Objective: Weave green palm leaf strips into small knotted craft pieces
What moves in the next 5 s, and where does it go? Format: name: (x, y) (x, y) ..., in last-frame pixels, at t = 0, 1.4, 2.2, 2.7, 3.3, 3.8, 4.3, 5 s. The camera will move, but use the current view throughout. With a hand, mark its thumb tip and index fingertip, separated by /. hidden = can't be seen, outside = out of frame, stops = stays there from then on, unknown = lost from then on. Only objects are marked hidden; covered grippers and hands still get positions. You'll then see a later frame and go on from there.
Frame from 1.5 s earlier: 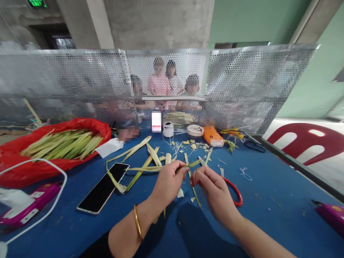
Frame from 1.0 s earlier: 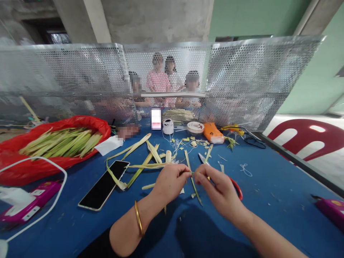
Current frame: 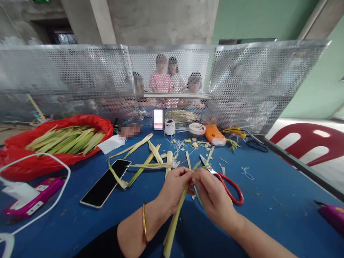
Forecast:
bundle of green palm leaf strips: (177, 213) (188, 218) (189, 221) (188, 218) (187, 218) (187, 217) (186, 213) (186, 210)
left hand: (197, 172)/(193, 177) (187, 194)/(188, 195) (191, 188)/(190, 183) (191, 181)/(189, 183) (193, 184)/(192, 186) (197, 184)/(195, 188) (194, 181)/(193, 186) (192, 184)/(190, 182)
right hand: (195, 178)/(195, 188) (191, 177)/(193, 185) (191, 180)/(195, 188) (192, 179)/(194, 187) (193, 177)/(197, 185) (196, 169)/(191, 160) (194, 180)/(194, 185) (196, 176)/(191, 175)

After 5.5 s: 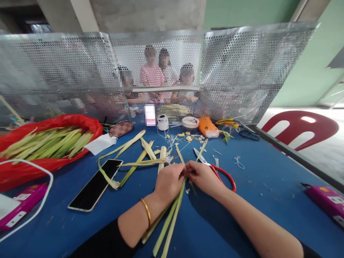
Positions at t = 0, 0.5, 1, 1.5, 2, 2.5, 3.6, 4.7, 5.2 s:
bundle of green palm leaf strips: (176, 206) (175, 204) (176, 204) (177, 202) (176, 201) (176, 201) (191, 206) (190, 209) (190, 209)
left hand: (180, 175)/(184, 176) (181, 171)/(185, 174) (183, 169)/(185, 172) (182, 171)/(184, 171) (182, 170)/(184, 171) (173, 168)/(175, 171) (181, 169)/(181, 170) (188, 179)/(192, 184) (189, 177)/(190, 186)
right hand: (190, 175)/(184, 174) (188, 174)/(182, 173) (188, 173)/(184, 173) (187, 172)/(184, 170) (192, 170)/(185, 172) (197, 174)/(192, 180) (186, 169)/(186, 174) (185, 168)/(183, 167) (192, 177)/(182, 168)

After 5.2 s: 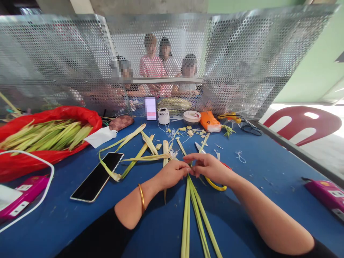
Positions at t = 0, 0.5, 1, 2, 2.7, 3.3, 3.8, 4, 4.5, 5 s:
bundle of green palm leaf strips: (191, 201) (190, 201) (189, 201) (173, 201) (185, 202) (184, 198) (185, 193) (183, 192) (185, 193) (184, 189)
left hand: (190, 170)/(191, 179) (191, 167)/(190, 173) (190, 170)/(189, 168) (184, 166)/(184, 167) (186, 163)/(185, 166) (186, 162)/(184, 166) (181, 162)/(179, 168) (175, 161)/(174, 167) (179, 156)/(181, 162) (182, 157)/(181, 163)
right hand: (193, 170)/(183, 161) (190, 171)/(191, 172) (195, 179)/(200, 183) (191, 167)/(186, 167) (190, 167)/(185, 166) (192, 158)/(191, 160) (199, 168)/(198, 172) (199, 168)/(199, 172) (184, 160)/(190, 168) (184, 163)/(185, 166)

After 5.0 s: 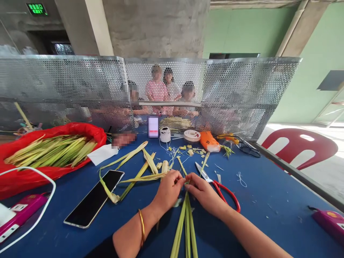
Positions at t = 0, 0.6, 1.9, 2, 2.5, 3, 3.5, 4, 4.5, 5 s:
bundle of green palm leaf strips: (186, 215) (176, 209) (158, 197) (158, 197) (158, 198) (161, 205) (160, 203) (166, 195) (171, 190) (188, 193)
scissors with red and yellow handles: (213, 183) (213, 183) (223, 173) (216, 170) (198, 188) (194, 190) (201, 181) (201, 175) (203, 183) (206, 196)
left hand: (183, 177)/(183, 185) (188, 180)/(186, 181) (173, 165)/(168, 157) (172, 165)/(167, 156) (169, 168)/(168, 158) (170, 170)/(163, 153) (177, 166)/(169, 157) (167, 160)/(172, 161) (172, 162)/(176, 169) (186, 172)/(194, 185)
right hand: (185, 184)/(186, 188) (191, 172)/(192, 181) (221, 182)/(220, 182) (216, 182)/(212, 179) (211, 174)/(192, 197) (201, 175)/(180, 192) (200, 173)/(196, 190) (202, 179)/(200, 175) (183, 176)/(176, 177) (193, 171)/(190, 168)

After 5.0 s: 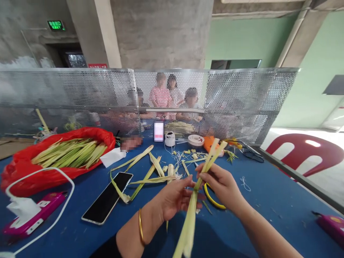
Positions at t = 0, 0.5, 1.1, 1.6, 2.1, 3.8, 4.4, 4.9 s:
bundle of green palm leaf strips: (195, 193) (195, 197) (186, 195) (183, 195) (192, 196) (179, 185) (183, 185) (186, 182)
left hand: (193, 174)/(200, 187) (204, 191)/(206, 194) (193, 178)/(200, 185) (186, 172)/(191, 171) (191, 183)/(195, 182) (186, 175)/(188, 176) (188, 175)/(192, 177) (191, 176)/(196, 181)
right hand: (199, 173)/(196, 171) (199, 167)/(195, 171) (198, 168)/(200, 174) (197, 167)/(201, 178) (193, 184)/(187, 188) (185, 203)/(183, 207) (178, 212)/(174, 214) (197, 173)/(199, 177)

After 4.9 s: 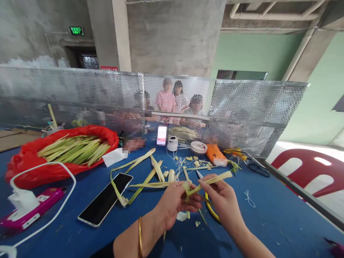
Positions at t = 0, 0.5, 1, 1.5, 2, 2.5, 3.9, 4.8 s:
bundle of green palm leaf strips: (188, 190) (190, 192) (182, 185) (193, 196) (193, 195) (194, 190) (187, 182) (191, 188)
left hand: (194, 184)/(198, 190) (194, 185)/(200, 193) (185, 182)/(190, 183) (204, 195)/(202, 209) (197, 192)/(197, 198) (202, 193)/(198, 200) (195, 185)/(192, 186) (198, 193)/(194, 198)
right hand: (201, 181)/(202, 186) (192, 186)/(197, 195) (199, 201)/(189, 196) (197, 186)/(195, 191) (196, 184)/(203, 193) (197, 181)/(199, 186) (203, 188)/(206, 198) (197, 187)/(198, 190)

